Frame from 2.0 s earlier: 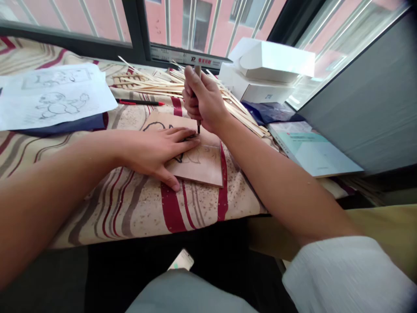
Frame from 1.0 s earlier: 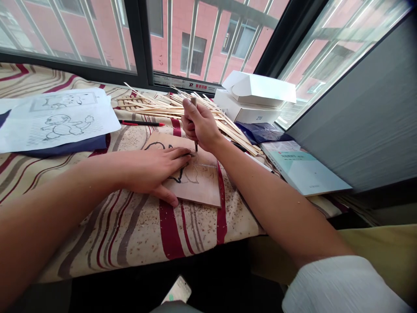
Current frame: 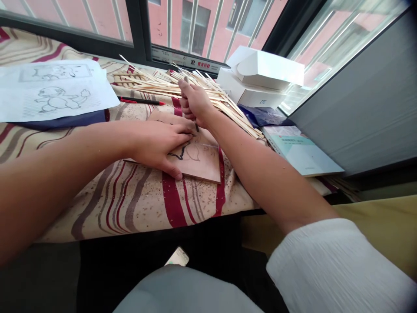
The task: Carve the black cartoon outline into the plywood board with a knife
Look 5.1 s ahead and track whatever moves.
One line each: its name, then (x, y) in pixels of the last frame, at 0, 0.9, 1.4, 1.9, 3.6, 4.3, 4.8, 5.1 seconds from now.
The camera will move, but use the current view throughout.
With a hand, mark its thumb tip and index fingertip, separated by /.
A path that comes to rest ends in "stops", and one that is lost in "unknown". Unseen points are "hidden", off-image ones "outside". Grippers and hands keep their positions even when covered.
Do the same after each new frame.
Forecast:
metal carving knife: (192, 104) (179, 111) (199, 109) (205, 92) (189, 107) (198, 105) (200, 97) (199, 101)
left hand: (183, 179)/(196, 142) (181, 179)/(192, 138) (180, 179)/(193, 138) (179, 177)/(192, 137) (190, 178)/(194, 138) (190, 179)/(195, 137) (194, 172)/(190, 137) (195, 172)/(192, 137)
right hand: (173, 75)/(184, 95) (151, 87)/(172, 101) (180, 74)/(194, 97) (192, 47)/(203, 84) (173, 78)/(184, 97) (194, 71)/(200, 96) (182, 65)/(200, 91) (185, 60)/(198, 92)

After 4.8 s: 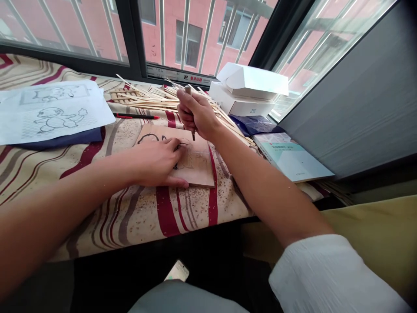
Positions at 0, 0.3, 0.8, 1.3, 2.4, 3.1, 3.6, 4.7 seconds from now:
metal carving knife: (191, 113) (190, 117) (191, 117) (190, 115) (170, 122) (167, 124) (176, 117) (201, 110)
right hand: (173, 87)/(190, 109) (175, 82)/(189, 108) (174, 79)/(191, 106) (174, 76)/(186, 104) (147, 100)/(163, 115) (149, 99)/(164, 114) (155, 91)/(170, 111) (193, 75)/(194, 99)

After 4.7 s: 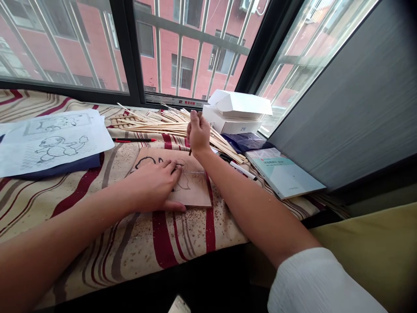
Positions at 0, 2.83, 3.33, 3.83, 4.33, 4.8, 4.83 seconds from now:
metal carving knife: (195, 134) hidden hidden (186, 141) (180, 138) (196, 130) (195, 130)

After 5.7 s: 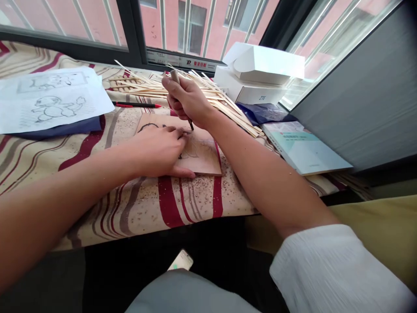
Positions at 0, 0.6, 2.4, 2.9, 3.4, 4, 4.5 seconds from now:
metal carving knife: (183, 101) (179, 101) (174, 108) (183, 104) (192, 106) (188, 104) (187, 104)
right hand: (160, 77)/(175, 94) (159, 77)/(171, 93) (147, 86)/(166, 101) (165, 78)/(178, 94) (180, 77)/(188, 93) (173, 78)/(185, 94) (170, 74)/(181, 87)

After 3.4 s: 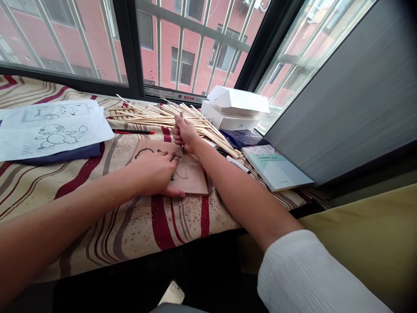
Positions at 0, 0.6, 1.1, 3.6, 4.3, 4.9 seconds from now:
right hand: (172, 112)/(179, 125) (167, 113)/(176, 125) (165, 111)/(174, 121) (160, 117)/(170, 128) (174, 116)/(179, 125) (167, 111)/(175, 124)

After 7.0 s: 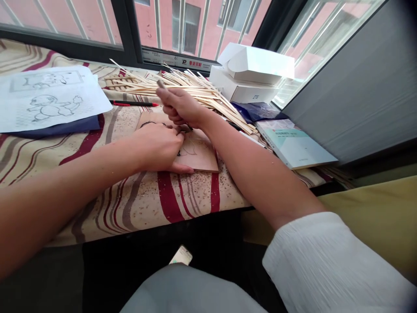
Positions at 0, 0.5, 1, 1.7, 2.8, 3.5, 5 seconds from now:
metal carving knife: (175, 105) (180, 106) (192, 90) (180, 103) (185, 106) (182, 102) (180, 105)
right hand: (156, 86)/(168, 102) (160, 84)/(171, 100) (178, 68)/(184, 88) (156, 75)/(173, 96) (161, 80)/(172, 97) (158, 74)/(173, 98) (159, 83)/(172, 99)

